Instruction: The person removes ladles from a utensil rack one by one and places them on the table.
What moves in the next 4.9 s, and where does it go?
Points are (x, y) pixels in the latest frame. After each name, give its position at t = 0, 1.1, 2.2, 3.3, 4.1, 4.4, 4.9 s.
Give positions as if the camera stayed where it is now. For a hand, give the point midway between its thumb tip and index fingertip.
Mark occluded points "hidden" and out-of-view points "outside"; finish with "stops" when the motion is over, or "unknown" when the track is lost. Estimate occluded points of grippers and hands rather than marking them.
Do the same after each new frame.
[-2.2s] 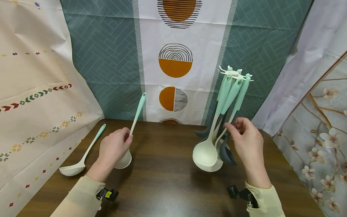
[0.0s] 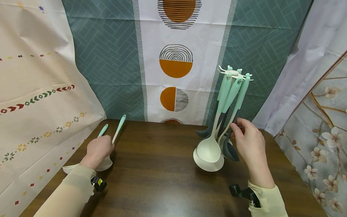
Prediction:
cream ladle with mint handle: (113, 141) (106, 146) (106, 146) (104, 149) stops
left hand: (108, 147) (101, 151) (100, 151) (123, 135) (151, 128) (161, 128) (179, 128)

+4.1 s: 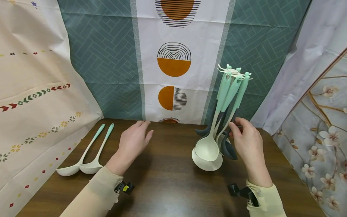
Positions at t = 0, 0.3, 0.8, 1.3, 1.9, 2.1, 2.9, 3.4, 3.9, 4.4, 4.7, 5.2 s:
left hand: (149, 127) (160, 128) (177, 128) (188, 129) (199, 129) (202, 128) (212, 126) (213, 128) stops

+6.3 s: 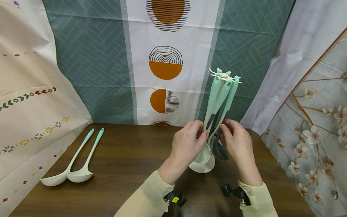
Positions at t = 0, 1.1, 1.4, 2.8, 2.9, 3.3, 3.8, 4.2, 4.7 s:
cream ladle with mint handle: (206, 121) (205, 120) (204, 120) (193, 118) (192, 119) (182, 120) (171, 124) (160, 126) (148, 131)
left hand: (204, 131) (203, 130) (202, 130) (190, 128) (189, 128) (179, 131) (168, 133) (157, 135) (144, 138)

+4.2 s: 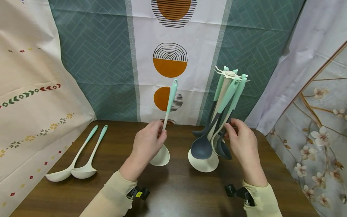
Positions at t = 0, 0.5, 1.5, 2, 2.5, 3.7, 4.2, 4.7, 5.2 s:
cream ladle with mint handle: (165, 124) (152, 128) (135, 133) (129, 137) (124, 140) (114, 144) (111, 147) (108, 149) (108, 149)
left hand: (162, 132) (149, 135) (130, 140) (124, 142) (119, 144) (111, 149) (107, 151) (105, 153) (105, 153)

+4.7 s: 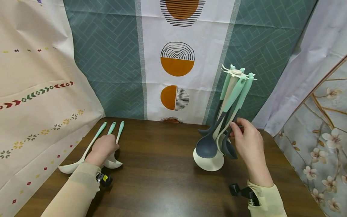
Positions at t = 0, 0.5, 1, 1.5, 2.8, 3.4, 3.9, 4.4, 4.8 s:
left hand: (113, 148) (113, 149) (114, 145) (117, 136) (148, 117) (166, 115) (182, 115) (192, 118) (199, 120)

